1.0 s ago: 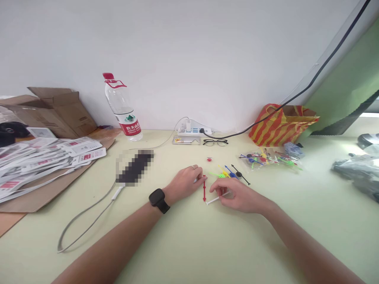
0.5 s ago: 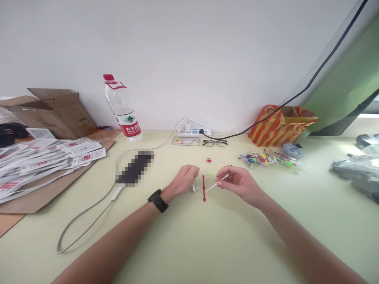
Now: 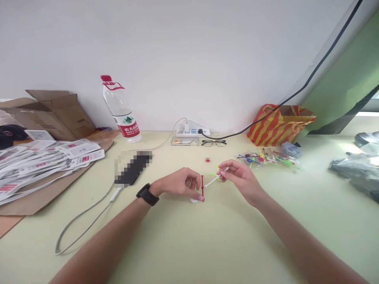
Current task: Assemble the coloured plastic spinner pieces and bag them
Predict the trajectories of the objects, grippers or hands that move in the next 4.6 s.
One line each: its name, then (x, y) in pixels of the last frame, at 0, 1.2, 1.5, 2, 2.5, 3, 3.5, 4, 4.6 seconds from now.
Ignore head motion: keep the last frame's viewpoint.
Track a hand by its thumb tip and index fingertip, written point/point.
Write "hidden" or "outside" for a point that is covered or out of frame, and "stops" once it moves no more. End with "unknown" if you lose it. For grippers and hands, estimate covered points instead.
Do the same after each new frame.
white plastic stick: (216, 177) (214, 173) (210, 176) (208, 179) (210, 181) (208, 181) (210, 176) (217, 181) hidden
white round-hub spinner piece: (194, 200) (205, 178) (210, 176) (207, 177) (208, 181) (209, 177) (208, 173) (214, 178) hidden
left hand: (203, 202)/(198, 194) (209, 178)/(212, 177) (212, 190)/(218, 176) (211, 182)/(213, 180) (211, 184)/(212, 182) (209, 177)/(211, 177) (208, 174)/(208, 171) (215, 183)/(213, 172) (204, 191)/(206, 190)
right hand: (221, 171)/(219, 170) (221, 172)/(220, 168) (216, 175)/(216, 174) (214, 180)/(211, 180) (211, 180)/(211, 180) (217, 174)/(217, 170) (227, 169)/(222, 165) (216, 175)/(217, 163) (242, 161)/(246, 149)

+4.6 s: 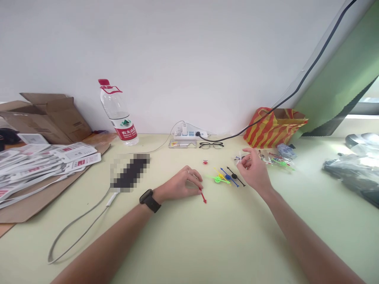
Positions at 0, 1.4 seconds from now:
red plastic arrow stick: (201, 192) (199, 174)
left hand: (202, 194)/(204, 192) (201, 176)/(201, 177)
right hand: (238, 163)/(242, 151) (204, 167)/(203, 165)

